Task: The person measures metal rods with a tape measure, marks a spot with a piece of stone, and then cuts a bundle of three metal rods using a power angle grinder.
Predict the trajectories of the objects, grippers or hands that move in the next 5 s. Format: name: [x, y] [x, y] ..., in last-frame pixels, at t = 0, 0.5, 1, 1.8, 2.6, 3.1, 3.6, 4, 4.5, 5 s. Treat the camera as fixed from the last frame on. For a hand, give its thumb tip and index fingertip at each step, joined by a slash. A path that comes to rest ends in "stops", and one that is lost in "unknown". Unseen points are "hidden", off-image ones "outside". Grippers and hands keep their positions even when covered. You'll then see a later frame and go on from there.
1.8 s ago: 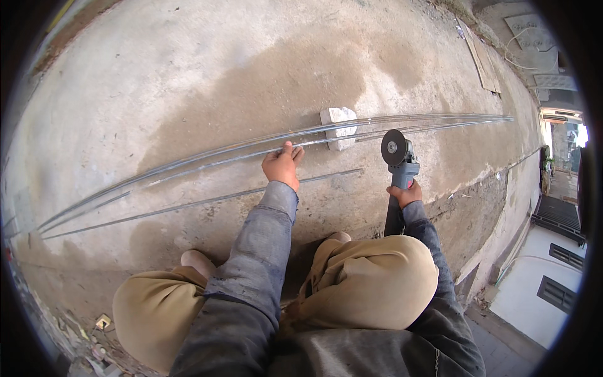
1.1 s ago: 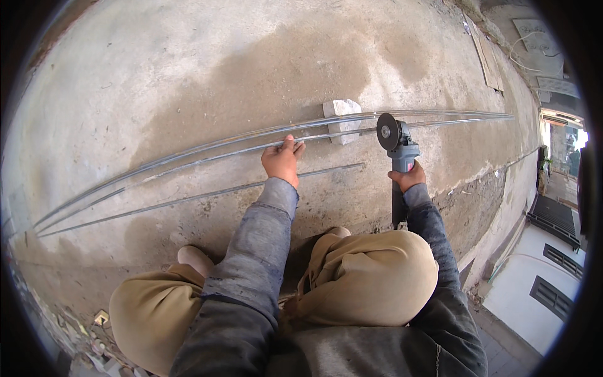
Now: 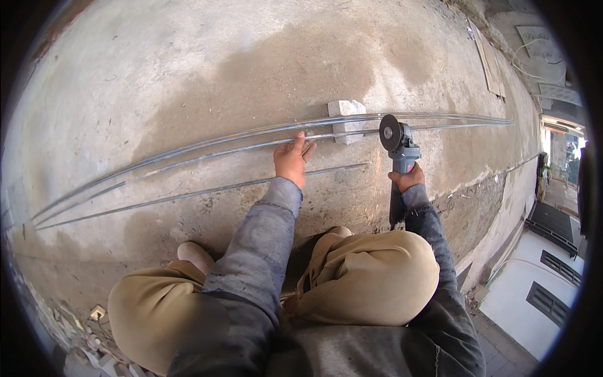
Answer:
left hand: [301, 135]/[302, 137] [312, 135]/[316, 134] stops

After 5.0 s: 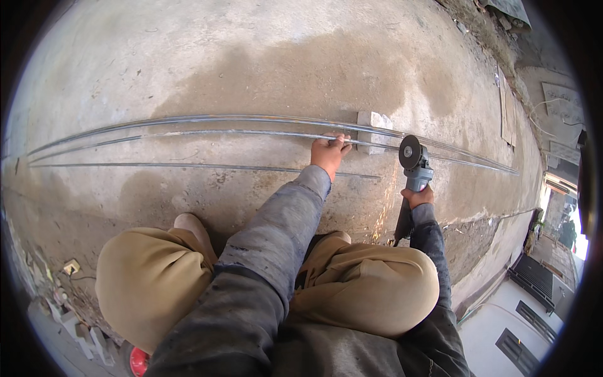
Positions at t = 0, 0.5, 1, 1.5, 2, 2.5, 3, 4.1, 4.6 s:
angle grinder: [416, 173] [417, 177] [417, 177] [418, 178] [417, 173] [417, 177] [412, 193] [410, 208] [417, 185]
long metal rod: [285, 134] [286, 134] [287, 134] [288, 134] [286, 135] [287, 134] [287, 135] [283, 155] [283, 155]
long metal rod: [285, 122] [285, 122] [285, 122] [285, 122] [285, 122] [285, 122] [285, 122] [288, 124] [285, 135]
left hand: [342, 137]/[346, 137] [342, 137]/[346, 138] [343, 137]/[346, 138] [343, 138]/[346, 138] [342, 138]/[345, 139] [342, 138]/[345, 138] [341, 141]/[344, 141] [321, 122]/[318, 127] [320, 133]/[320, 135]
right hand: [405, 191]/[416, 185] [405, 193]/[416, 187] [405, 193]/[416, 187] [405, 193]/[415, 188] [405, 191]/[416, 185] [404, 193]/[415, 187] [397, 206]/[407, 202] [395, 219]/[401, 217] [404, 200]/[415, 196]

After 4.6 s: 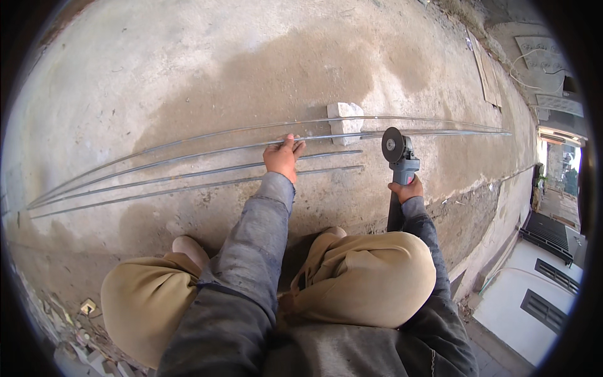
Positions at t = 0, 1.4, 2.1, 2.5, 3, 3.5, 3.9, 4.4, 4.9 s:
angle grinder: [402, 166] [401, 158] [402, 157] [403, 159] [402, 157] [401, 154] [401, 159] [401, 157] [400, 154]

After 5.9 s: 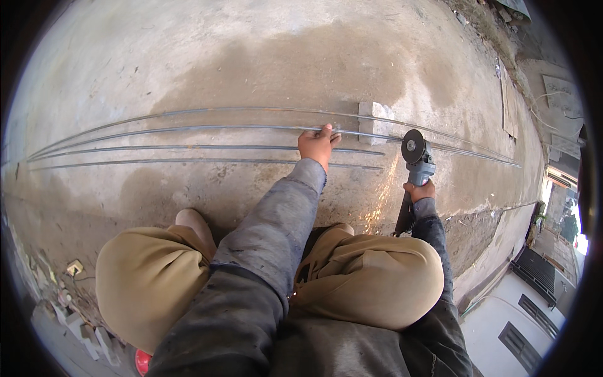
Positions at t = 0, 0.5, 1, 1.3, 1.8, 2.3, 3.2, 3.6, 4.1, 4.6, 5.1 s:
angle grinder: [419, 168] [421, 165] [420, 164] [419, 169] [421, 168] [421, 163] [420, 187] [417, 193] [421, 181] [418, 159] [416, 156]
long metal rod: [283, 127] [283, 127] [281, 127] [281, 127] [282, 126] [280, 126] [277, 145] [271, 141] stops
long thin metal rod: [285, 109] [285, 109] [285, 109] [285, 109] [285, 109] [285, 109] [285, 109] [280, 110] [275, 119] stops
left hand: [328, 125]/[331, 129] [328, 125]/[331, 129] [327, 125]/[330, 129] [327, 125]/[330, 129] [328, 124]/[330, 129] [328, 124]/[331, 129] [327, 147]/[328, 151] [319, 108]/[321, 112] [302, 117]/[308, 118] stops
right hand: [407, 183]/[415, 179] [407, 182]/[416, 177] [407, 182]/[417, 177] [406, 185]/[417, 180] [407, 183]/[417, 179] [407, 179]/[418, 175] [404, 197]/[409, 195] [403, 203]/[408, 201] [406, 194]/[412, 191] [406, 177]/[416, 172] [404, 173]/[415, 169]

